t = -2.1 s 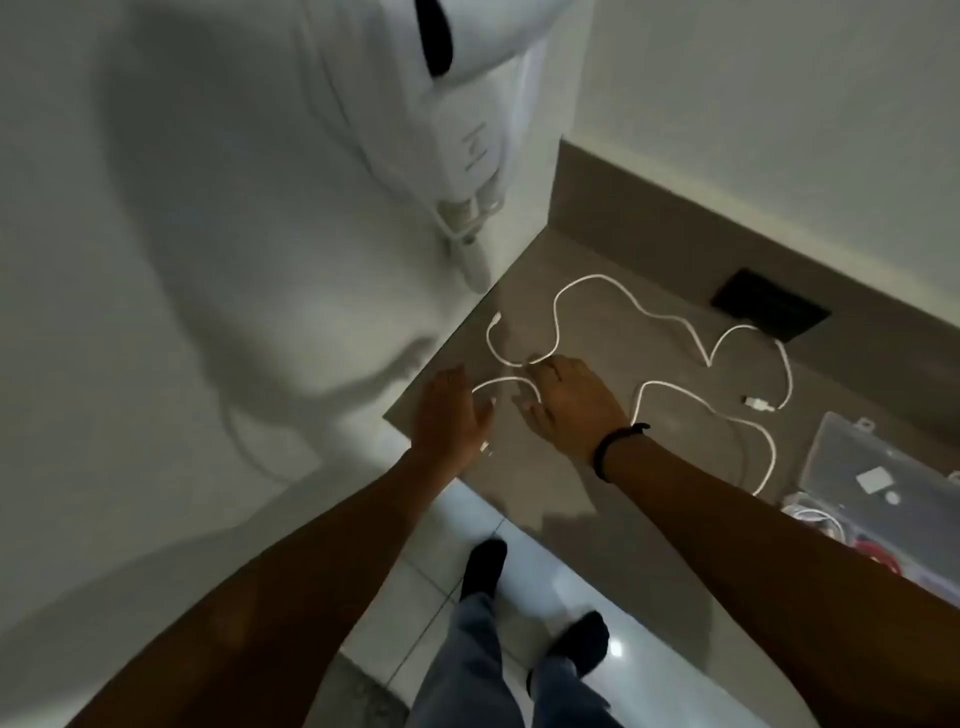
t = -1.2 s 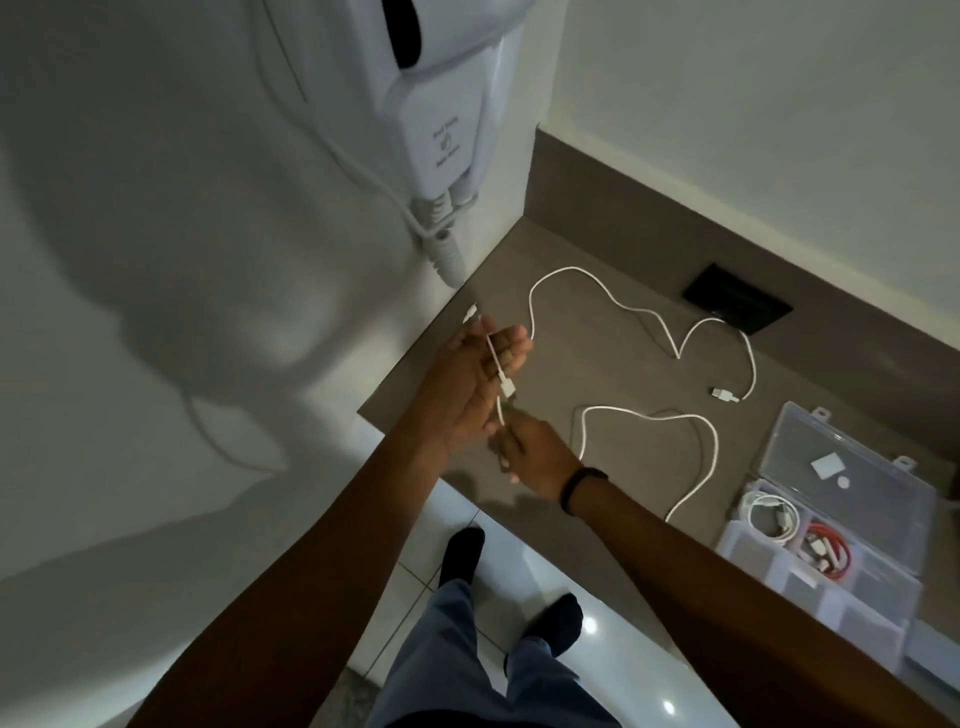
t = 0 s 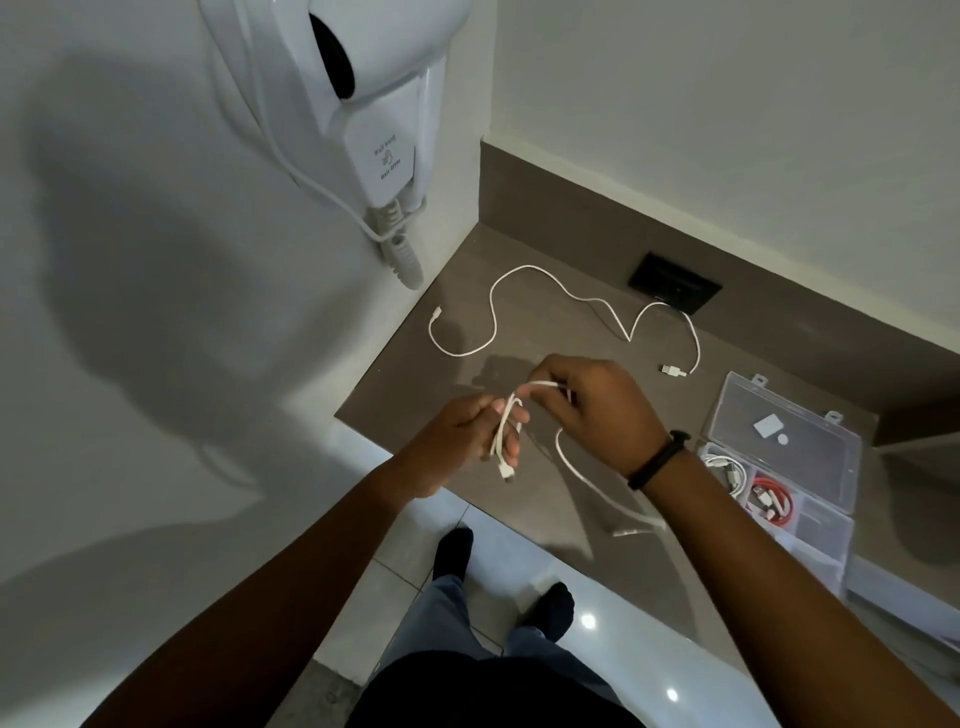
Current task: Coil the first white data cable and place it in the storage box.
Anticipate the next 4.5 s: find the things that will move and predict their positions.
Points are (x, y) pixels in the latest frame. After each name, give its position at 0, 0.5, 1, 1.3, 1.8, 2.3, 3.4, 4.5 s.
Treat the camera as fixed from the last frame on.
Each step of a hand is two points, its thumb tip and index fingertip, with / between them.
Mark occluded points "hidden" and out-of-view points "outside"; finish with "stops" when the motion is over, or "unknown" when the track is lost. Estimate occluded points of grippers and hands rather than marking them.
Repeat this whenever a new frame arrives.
white data cable: (513, 413) (488, 394) (534, 409) (507, 386) (577, 454) (626, 498) (721, 515) (720, 517)
left hand: (504, 403)/(526, 423) (490, 378)/(500, 376) (509, 383)/(536, 389) (503, 389)/(513, 404) (552, 417)/(567, 443) (611, 469)/(624, 499) (704, 511)/(708, 491) (709, 524)/(709, 493)
right hand: (526, 383)/(532, 392) (494, 476)/(497, 484) (545, 432)/(544, 438) (516, 460)/(516, 458) (586, 451)/(578, 459) (625, 517)/(611, 503) (736, 522)/(736, 521) (723, 539)/(731, 515)

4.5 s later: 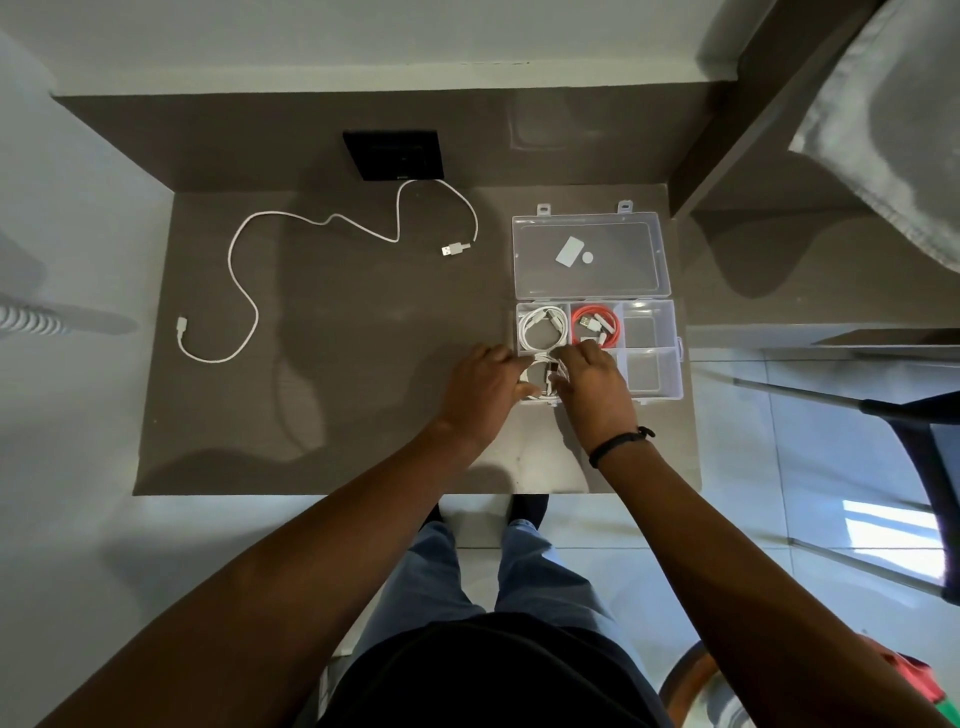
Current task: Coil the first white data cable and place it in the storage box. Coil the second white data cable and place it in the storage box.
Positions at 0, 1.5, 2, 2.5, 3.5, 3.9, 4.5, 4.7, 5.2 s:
white data cable: (318, 222) (318, 222) (320, 222) (344, 289) (355, 388) (367, 356) (385, 399) (400, 366) (379, 405)
left hand: (535, 388)/(528, 356) (229, 368)/(214, 346) (208, 372)/(221, 371) (138, 333)/(142, 317) (263, 353)/(290, 376) (242, 368)/(277, 380) (323, 396)/(363, 440) (294, 369)/(312, 390) (322, 379)/(365, 441)
right hand: (562, 390)/(558, 365) (282, 325)/(260, 317) (246, 336)/(230, 332) (239, 411)/(237, 411) (280, 419)/(306, 423) (340, 354)/(347, 372) (332, 360)/(365, 355) (370, 369)/(390, 384) (341, 407)/(341, 410)

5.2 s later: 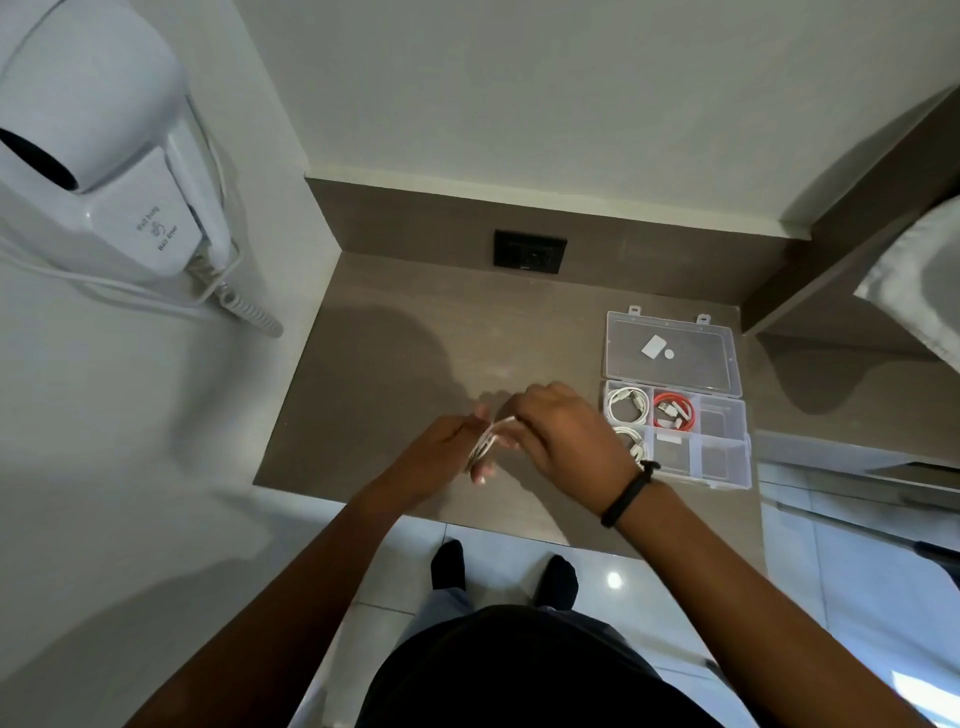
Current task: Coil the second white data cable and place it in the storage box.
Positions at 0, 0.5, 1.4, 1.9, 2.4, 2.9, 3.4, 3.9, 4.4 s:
white data cable: (486, 441) (529, 451) (701, 459) (701, 443) (707, 452) (716, 456) (709, 452) (707, 448) (716, 449)
left hand: (484, 400)/(507, 456) (510, 421)/(520, 444) (656, 444)/(661, 440) (671, 440)/(664, 431) (681, 443)/(668, 442) (683, 465)/(674, 438) (670, 460)/(651, 444) (673, 457)/(666, 441) (662, 448)/(660, 433)
right hand: (506, 421)/(501, 424) (547, 430)/(521, 440) (693, 471)/(700, 451) (688, 449)/(698, 442) (700, 451)/(700, 455) (677, 499)/(688, 469) (702, 473)/(683, 459) (689, 472)/(690, 465) (693, 466)/(695, 448)

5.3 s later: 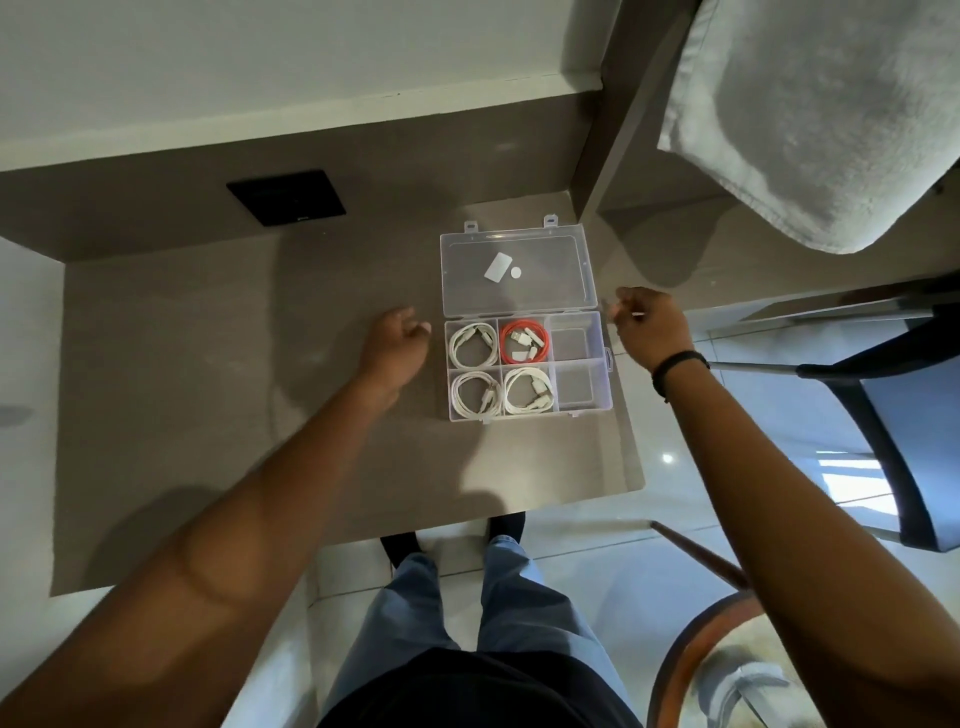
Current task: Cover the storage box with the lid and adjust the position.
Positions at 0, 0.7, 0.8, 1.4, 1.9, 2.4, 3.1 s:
clear plastic storage box with hinged lid: (523, 323) (511, 370) (508, 373) (507, 380) (505, 375) (499, 360) (508, 229)
left hand: (423, 328)/(414, 314) (424, 340)/(433, 331) (420, 340)/(431, 332) (453, 432)/(447, 381) (445, 424)/(445, 383) (472, 454)/(440, 395) (498, 325)/(457, 273)
right hand: (612, 307)/(616, 300) (602, 330)/(590, 320) (593, 336)/(584, 327) (559, 452)/(565, 401) (564, 443)/(568, 398) (516, 452)/(551, 396) (530, 311)/(561, 259)

